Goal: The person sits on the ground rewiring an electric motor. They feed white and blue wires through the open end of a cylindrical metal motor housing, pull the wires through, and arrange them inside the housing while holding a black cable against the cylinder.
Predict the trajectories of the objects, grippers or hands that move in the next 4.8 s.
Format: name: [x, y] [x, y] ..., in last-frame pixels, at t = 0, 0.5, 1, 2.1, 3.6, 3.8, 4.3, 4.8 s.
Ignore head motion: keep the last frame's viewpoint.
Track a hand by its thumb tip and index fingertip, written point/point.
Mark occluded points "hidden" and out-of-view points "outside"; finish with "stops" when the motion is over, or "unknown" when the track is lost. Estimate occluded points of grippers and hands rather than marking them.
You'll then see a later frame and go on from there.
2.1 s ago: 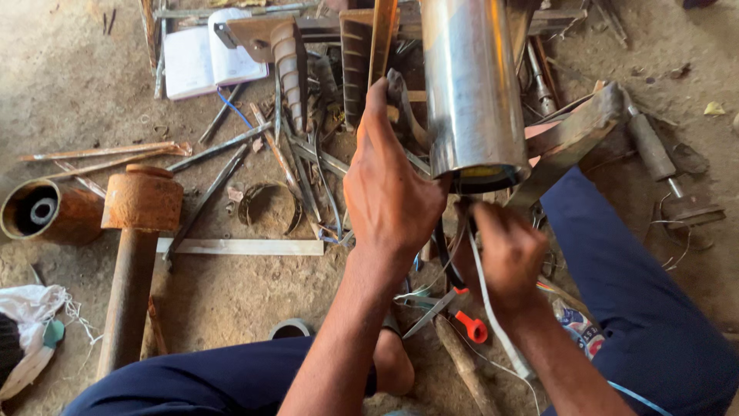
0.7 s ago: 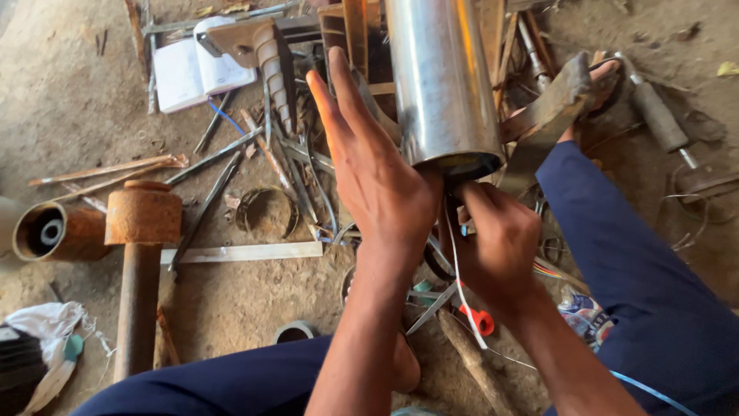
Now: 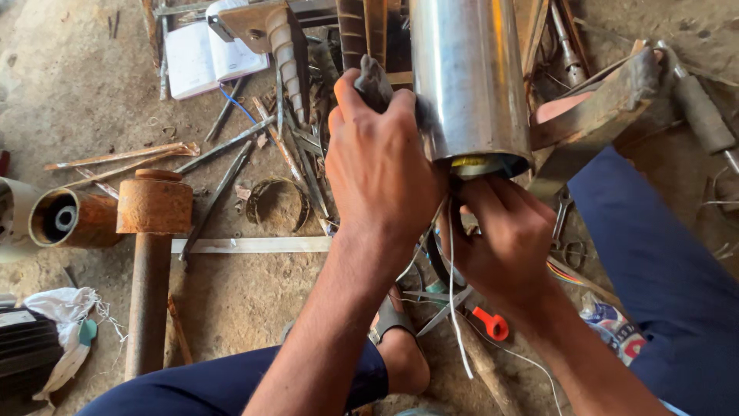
white wires: [451, 295] [480, 294] [493, 287] [476, 312] [476, 312] [476, 312] [476, 312] [480, 291]
black cable: [436, 257] [442, 259] [447, 260] hidden [446, 296] [445, 290] [447, 243] [447, 243]
left hand: [424, 145]/[403, 116] [436, 152]/[414, 120] [432, 144]/[419, 119] [439, 196]/[427, 188] [460, 173]/[339, 86] [464, 170]/[340, 87] [441, 277]/[436, 249] [397, 281]/[404, 278]
right hand: [446, 192]/[458, 195] [457, 186]/[467, 192] [458, 178]/[471, 186] [515, 192]/[504, 207] [520, 163]/[516, 163] [533, 218]/[517, 216] [505, 251]/[492, 253] [478, 289]/[479, 286]

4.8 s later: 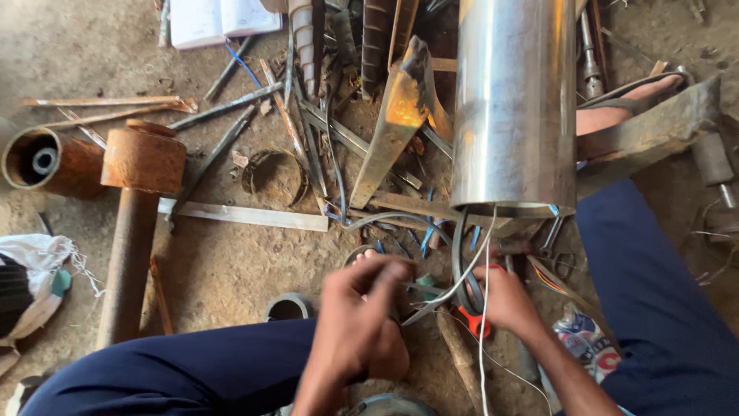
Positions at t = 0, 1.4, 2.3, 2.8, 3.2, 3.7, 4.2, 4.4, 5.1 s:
white wires: [484, 295] [491, 294] [480, 324] stops
blue wire strip: hidden [606, 258] [539, 259] [561, 241] [522, 244] outside [608, 368] [601, 345] [576, 263]
black cable: [457, 245] [457, 245] [464, 224] [464, 301] [463, 300] [464, 299] [457, 263] [463, 281] hidden
left hand: [396, 272]/[402, 270] [400, 317]/[398, 322] [479, 230]/[457, 245] [464, 183]/[384, 82] [480, 171]/[381, 76] [501, 176]/[380, 72] [420, 225]/[439, 199] [429, 233]/[433, 231] [435, 219]/[429, 223]
right hand: [466, 286]/[467, 283] [625, 279]/[627, 269] [524, 203]/[537, 215] [555, 192]/[573, 218] [523, 205]/[538, 216] [519, 211]/[529, 195] [506, 211]/[510, 212] [526, 218]/[522, 204] [542, 217]/[556, 218]

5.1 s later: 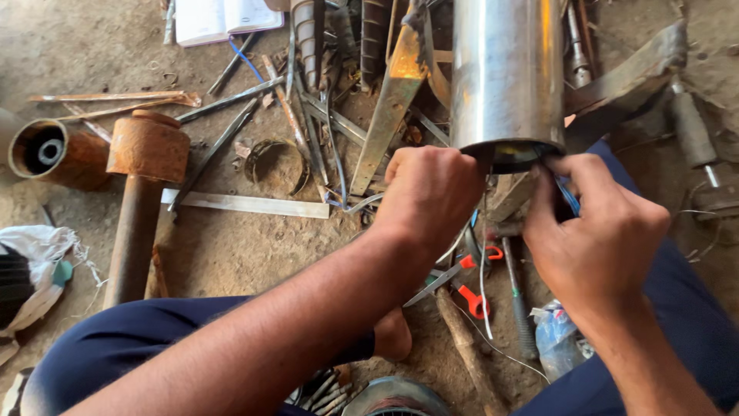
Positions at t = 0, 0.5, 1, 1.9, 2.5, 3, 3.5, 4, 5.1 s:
white wires: [483, 254] [483, 254] [483, 254] [483, 254] [483, 254] [483, 254] [483, 254] [495, 191] [486, 198]
blue wire strip: [566, 194] [625, 115] [602, 117] [645, 163] [591, 199] [577, 191] [599, 213] [570, 163] [516, 168]
black cable: hidden hidden [517, 206] [499, 207] [482, 205] [486, 226] [467, 183] [465, 184] [462, 188]
left hand: [434, 189]/[428, 192] [487, 211]/[485, 203] [523, 222]/[519, 171] [486, 224]/[501, 175] [466, 199]/[458, 180] [475, 161]/[459, 176] [488, 190]/[459, 233] [520, 208]/[510, 225] [503, 226]/[490, 238]
right hand: [535, 169]/[548, 169] [637, 149]/[645, 146] [621, 143]/[610, 145] [661, 197]/[650, 203] [561, 176]/[575, 188] [560, 170]/[573, 174] [581, 189]/[601, 192] [574, 179]/[590, 181] [510, 188]/[526, 192]

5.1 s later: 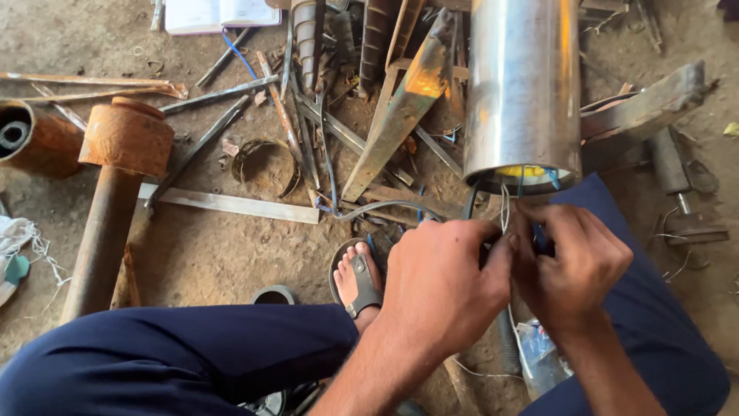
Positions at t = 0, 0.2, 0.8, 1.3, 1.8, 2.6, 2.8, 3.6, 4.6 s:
blue wire strip: [521, 187] [539, 236] [550, 217] [544, 212] [569, 266] [615, 366] [620, 373] [591, 350] [523, 173]
left hand: [511, 245]/[494, 256] [515, 243]/[498, 253] [509, 241]/[494, 233] [508, 240]/[494, 232] [509, 238]/[494, 248] [509, 246]/[499, 247] stops
right hand: [514, 207]/[530, 211] [519, 209]/[524, 201] [524, 184]/[536, 177] [514, 177]/[525, 177] [513, 169]/[517, 169] [521, 200]/[524, 177] [523, 197]/[524, 173] [533, 200]/[518, 171] [520, 184]/[523, 171]

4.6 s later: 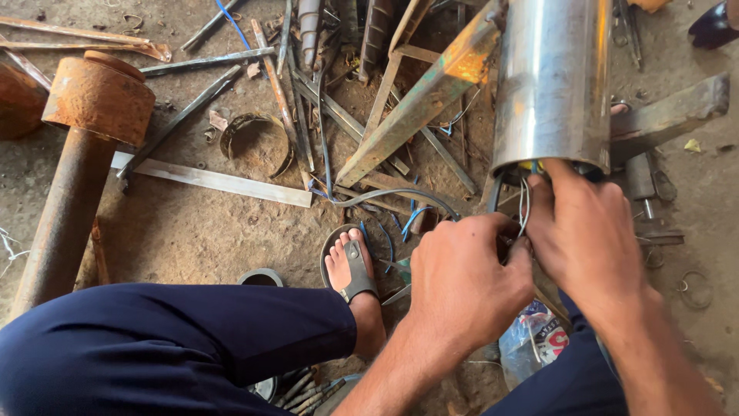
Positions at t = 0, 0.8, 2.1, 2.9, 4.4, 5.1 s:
white wires: [524, 214] [520, 223] [505, 269] [540, 275] [533, 260] [562, 248]
blue wire strip: [536, 169] [542, 181] [540, 238] [520, 235] [611, 342] [522, 211]
black cable: [494, 199] [491, 206] [486, 221] [486, 221] [509, 195] [489, 201]
left hand: [524, 245]/[514, 240] [519, 261]/[503, 274] [510, 338]/[498, 308] [563, 333]/[546, 319] [516, 215]/[506, 233] [486, 223]/[480, 224]
right hand: [534, 179]/[535, 166] [543, 204]/[556, 160] [567, 270]/[568, 243] [537, 249]/[534, 221] [516, 209]/[521, 202] [538, 206]/[540, 207]

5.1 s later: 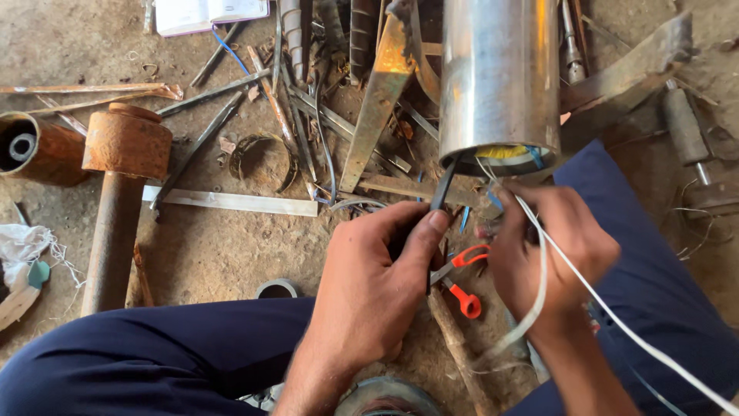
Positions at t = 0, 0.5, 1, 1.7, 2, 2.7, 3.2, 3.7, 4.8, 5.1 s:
white wires: [543, 237] [524, 246] [515, 237] [487, 250] [495, 245] [516, 262] [521, 264] [512, 257] [520, 245] [522, 248]
blue wire strip: [495, 201] [485, 209] [614, 305] [636, 328] [643, 339] [600, 294] [596, 290] [580, 193] [525, 169] [524, 170]
left hand: [440, 220]/[444, 220] [440, 223]/[443, 230] [440, 227]/[444, 231] [439, 223]/[442, 228] [450, 228]/[441, 251] [510, 215]/[508, 240] [510, 211]/[513, 230] [506, 207]/[509, 226] [502, 201]/[504, 223] [507, 198]/[505, 222]
right hand: [511, 193]/[514, 194] [503, 205]/[503, 204] [495, 193]/[493, 179] [482, 190]/[483, 176] [485, 178]/[482, 165] [636, 247]/[614, 231] [627, 272]/[614, 252] [616, 211]/[628, 198] [543, 195]/[533, 168] [534, 192]/[522, 163]

